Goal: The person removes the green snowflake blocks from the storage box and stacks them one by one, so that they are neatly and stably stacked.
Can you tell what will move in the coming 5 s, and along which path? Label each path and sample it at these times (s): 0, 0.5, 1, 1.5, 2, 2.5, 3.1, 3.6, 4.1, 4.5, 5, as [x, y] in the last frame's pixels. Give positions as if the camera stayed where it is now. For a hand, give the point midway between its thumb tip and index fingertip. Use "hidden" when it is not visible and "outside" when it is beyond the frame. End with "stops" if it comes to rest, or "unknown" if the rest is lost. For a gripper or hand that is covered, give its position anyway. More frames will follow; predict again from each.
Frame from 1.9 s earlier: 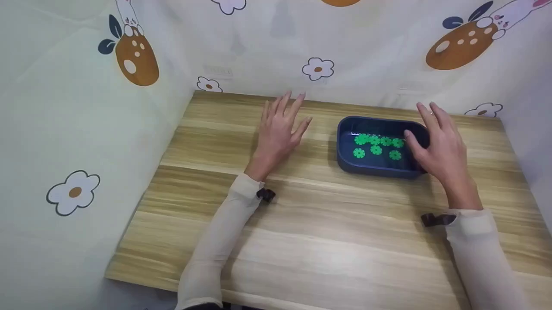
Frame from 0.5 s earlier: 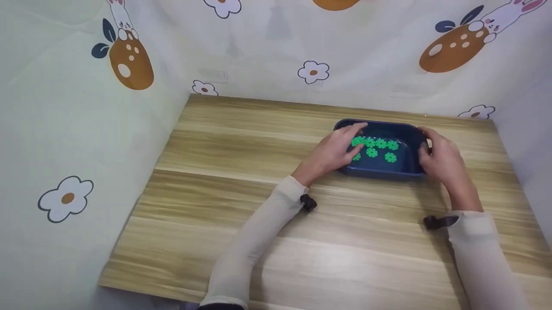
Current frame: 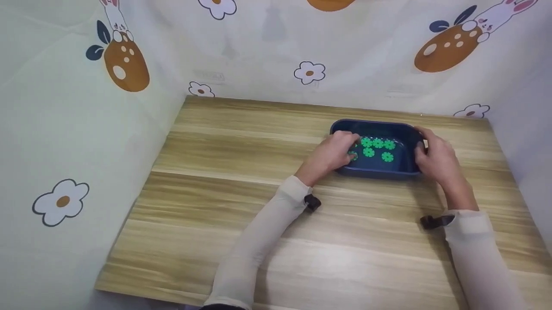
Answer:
green snowflake block: [354, 156] [354, 156] [355, 157] [356, 158] [358, 162] [358, 162] [357, 155] [359, 147] [361, 141] [342, 140] [316, 137]
left hand: [354, 153] [347, 153] [349, 154] [348, 155] [353, 159] [354, 163] [355, 158] [358, 150] [360, 145] [342, 142] [316, 141]

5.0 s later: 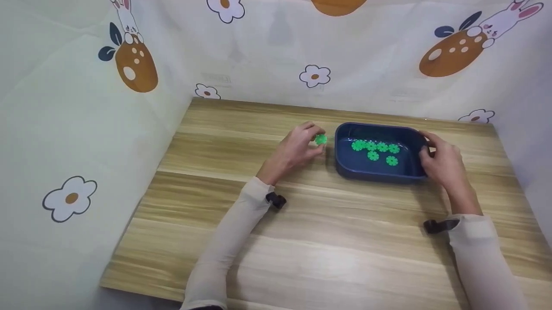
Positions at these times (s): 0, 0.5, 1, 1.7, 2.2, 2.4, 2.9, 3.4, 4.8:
green snowflake block: [321, 139] [310, 148] [307, 151] stops
left hand: [320, 143] [309, 151] [305, 154] [307, 156] [306, 155] [306, 153] [329, 143] [359, 143] [360, 148]

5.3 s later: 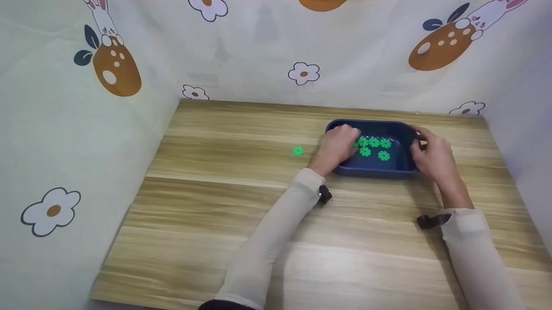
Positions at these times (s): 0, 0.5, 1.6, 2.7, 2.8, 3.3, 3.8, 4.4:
green snowflake block: [356, 144] [359, 140] [351, 124] [307, 137] [304, 140] [299, 147] stops
left hand: [353, 147] [357, 141] [353, 124] [309, 141] [306, 143] [299, 152] stops

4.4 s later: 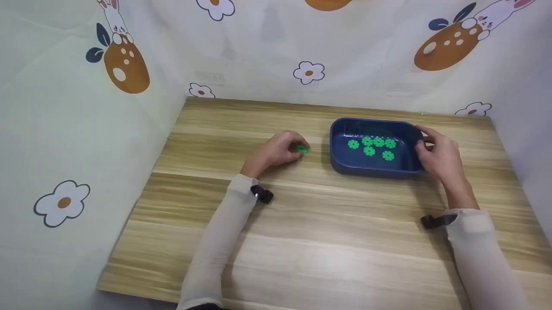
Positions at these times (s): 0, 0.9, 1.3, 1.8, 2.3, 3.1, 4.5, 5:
left hand: [301, 154] [301, 154] [301, 154] [311, 141] [336, 144] [360, 144] [351, 148] [354, 152]

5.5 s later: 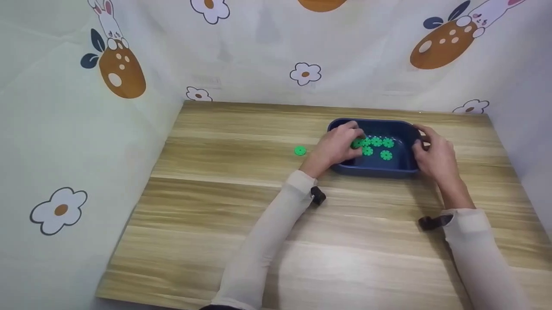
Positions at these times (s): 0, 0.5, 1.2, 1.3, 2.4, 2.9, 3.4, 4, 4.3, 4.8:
green snowflake block: [358, 143] [360, 138] [347, 128] [343, 129] [301, 145] [301, 149] stops
left hand: [360, 147] [360, 140] [347, 131] [343, 132] [302, 148] [300, 153] stops

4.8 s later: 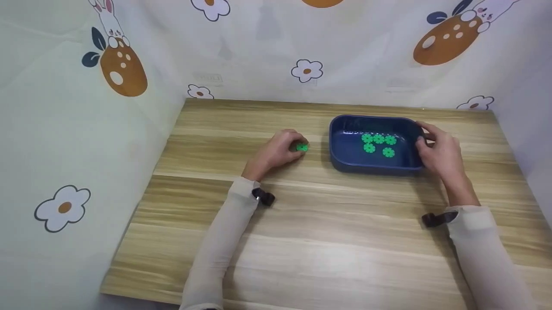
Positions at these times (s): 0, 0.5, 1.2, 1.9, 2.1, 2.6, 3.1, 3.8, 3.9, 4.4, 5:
green snowflake block: [367, 138] [367, 138] [367, 138] [368, 140] [367, 144] [369, 149] stops
left hand: [302, 151] [308, 143] [352, 141] [371, 143] [370, 148] [369, 154] stops

